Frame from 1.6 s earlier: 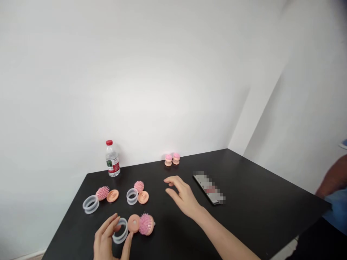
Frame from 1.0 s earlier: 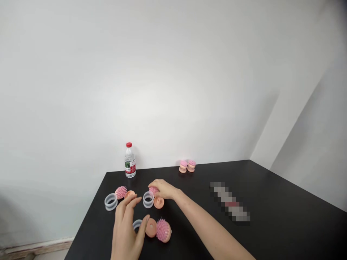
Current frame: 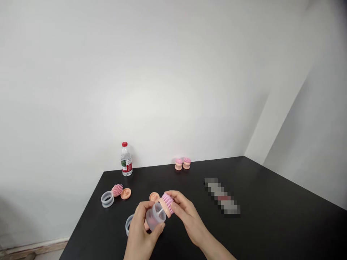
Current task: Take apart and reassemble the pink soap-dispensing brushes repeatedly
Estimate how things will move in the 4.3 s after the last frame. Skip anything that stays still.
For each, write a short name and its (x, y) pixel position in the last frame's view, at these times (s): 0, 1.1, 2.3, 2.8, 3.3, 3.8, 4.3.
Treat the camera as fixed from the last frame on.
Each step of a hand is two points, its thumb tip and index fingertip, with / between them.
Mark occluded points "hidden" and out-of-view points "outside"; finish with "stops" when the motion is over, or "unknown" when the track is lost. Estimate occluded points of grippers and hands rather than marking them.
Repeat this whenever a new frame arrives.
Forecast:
pink bristle brush head: (167, 204) (168, 234) (173, 250) (170, 247) (148, 229) (125, 234) (150, 249)
clear plastic brush body: (156, 216) (155, 243) (159, 257) (157, 254) (140, 243) (139, 233) (157, 235)
peach round brush cap: (154, 197) (154, 197) (154, 197) (154, 197) (154, 197) (157, 192) (162, 219)
left hand: (160, 222)/(156, 208) (165, 248)/(159, 228) outside/(163, 246) outside/(160, 245) (148, 241)/(144, 222) (130, 235)/(133, 222) (153, 242)/(152, 226)
right hand: (169, 201)/(163, 197) (168, 251)/(164, 226) outside/(168, 235) outside/(167, 221) (161, 220)/(154, 202) (153, 199)/(150, 189) (161, 226)/(161, 212)

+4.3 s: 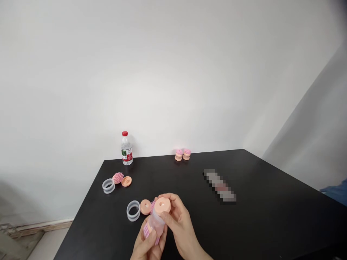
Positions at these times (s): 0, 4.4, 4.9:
pink bristle brush head: (150, 233) (168, 153) (168, 153)
clear plastic brush body: (157, 220) (168, 157) (168, 157)
peach round brush cap: (163, 206) (168, 159) (168, 159)
left hand: (153, 226)/(152, 212) (124, 197)/(116, 189) (108, 186)/(100, 177)
right hand: (161, 212)/(162, 199) (149, 173)/(149, 165) (122, 184)/(123, 179)

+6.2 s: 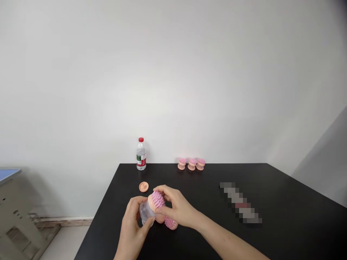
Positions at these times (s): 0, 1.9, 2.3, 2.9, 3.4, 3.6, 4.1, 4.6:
pink bristle brush head: (156, 201) hidden (157, 218) (129, 198) (128, 203) (135, 216) (152, 237) (150, 249)
clear plastic brush body: (146, 210) hidden (146, 223) (126, 209) (136, 209) (147, 217) (160, 231) (161, 247)
peach round brush cap: (144, 186) (144, 186) (144, 186) (142, 189) (158, 190) (167, 203) (170, 227) (173, 247)
right hand: (157, 211)/(152, 195) outside/(164, 205) (160, 236)/(149, 206) (138, 192)/(138, 191) (155, 184)/(157, 187) (169, 202)/(170, 200) (172, 239)/(177, 234) outside/(170, 230)

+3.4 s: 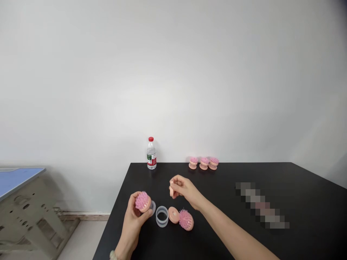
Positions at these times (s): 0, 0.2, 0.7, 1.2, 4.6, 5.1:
pink bristle brush head: (143, 201) (151, 215) (172, 238) (171, 250) (184, 199) (183, 160)
clear plastic brush body: (151, 208) (164, 217) (180, 233) (182, 249) (179, 209) (182, 164)
peach round brush cap: (172, 189) (183, 204) (188, 229) (193, 249) (178, 215) (182, 165)
left hand: (153, 208)/(143, 194) (162, 218)/(153, 202) (180, 238)/(173, 221) outside/(173, 231) unknown
right hand: (168, 183)/(171, 186) (185, 202)/(186, 200) (191, 240)/(195, 236) outside/(188, 231) (176, 214)/(178, 199) (181, 163)/(183, 161)

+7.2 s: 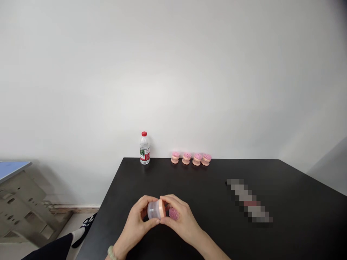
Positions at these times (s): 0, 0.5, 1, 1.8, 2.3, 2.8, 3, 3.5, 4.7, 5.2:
clear plastic brush body: (154, 209) (153, 213) (156, 219) (153, 210) (153, 211) (154, 216) (153, 214) (150, 204) (158, 218) (159, 220)
peach round brush cap: (162, 209) (161, 214) (165, 218) (161, 208) (153, 205) (160, 213) (157, 209) (143, 202) (153, 218) (153, 220)
left hand: (162, 218)/(160, 203) (161, 221)/(159, 209) (163, 240)/(162, 214) (164, 225)/(159, 204) (160, 223)/(156, 202) (164, 231)/(159, 211) (163, 226)/(158, 205) (149, 202)/(147, 195) (165, 225)/(162, 211) (166, 225)/(163, 215)
right hand: (161, 220)/(158, 201) (160, 221)/(156, 206) (164, 239)/(165, 212) (162, 218)/(160, 196) (161, 224)/(153, 203) (159, 228)/(155, 207) (163, 220)/(159, 196) (174, 225)/(169, 197) (167, 233)/(167, 208) (169, 233)/(166, 208)

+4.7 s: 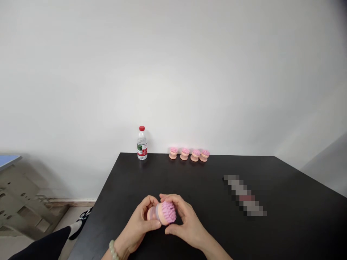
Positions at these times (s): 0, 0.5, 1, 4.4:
pink bristle brush head: (166, 212) (167, 215) (170, 220) (164, 149)
clear plastic brush body: (155, 214) (156, 216) (158, 223) (165, 153)
peach round brush cap: (150, 214) (150, 216) (153, 221) (164, 155)
left hand: (162, 223)/(159, 209) (164, 224)/(160, 212) (163, 220)/(164, 217) unknown
right hand: (164, 231)/(165, 205) (166, 230)/(163, 205) (166, 230)/(165, 218) (201, 159)/(203, 154)

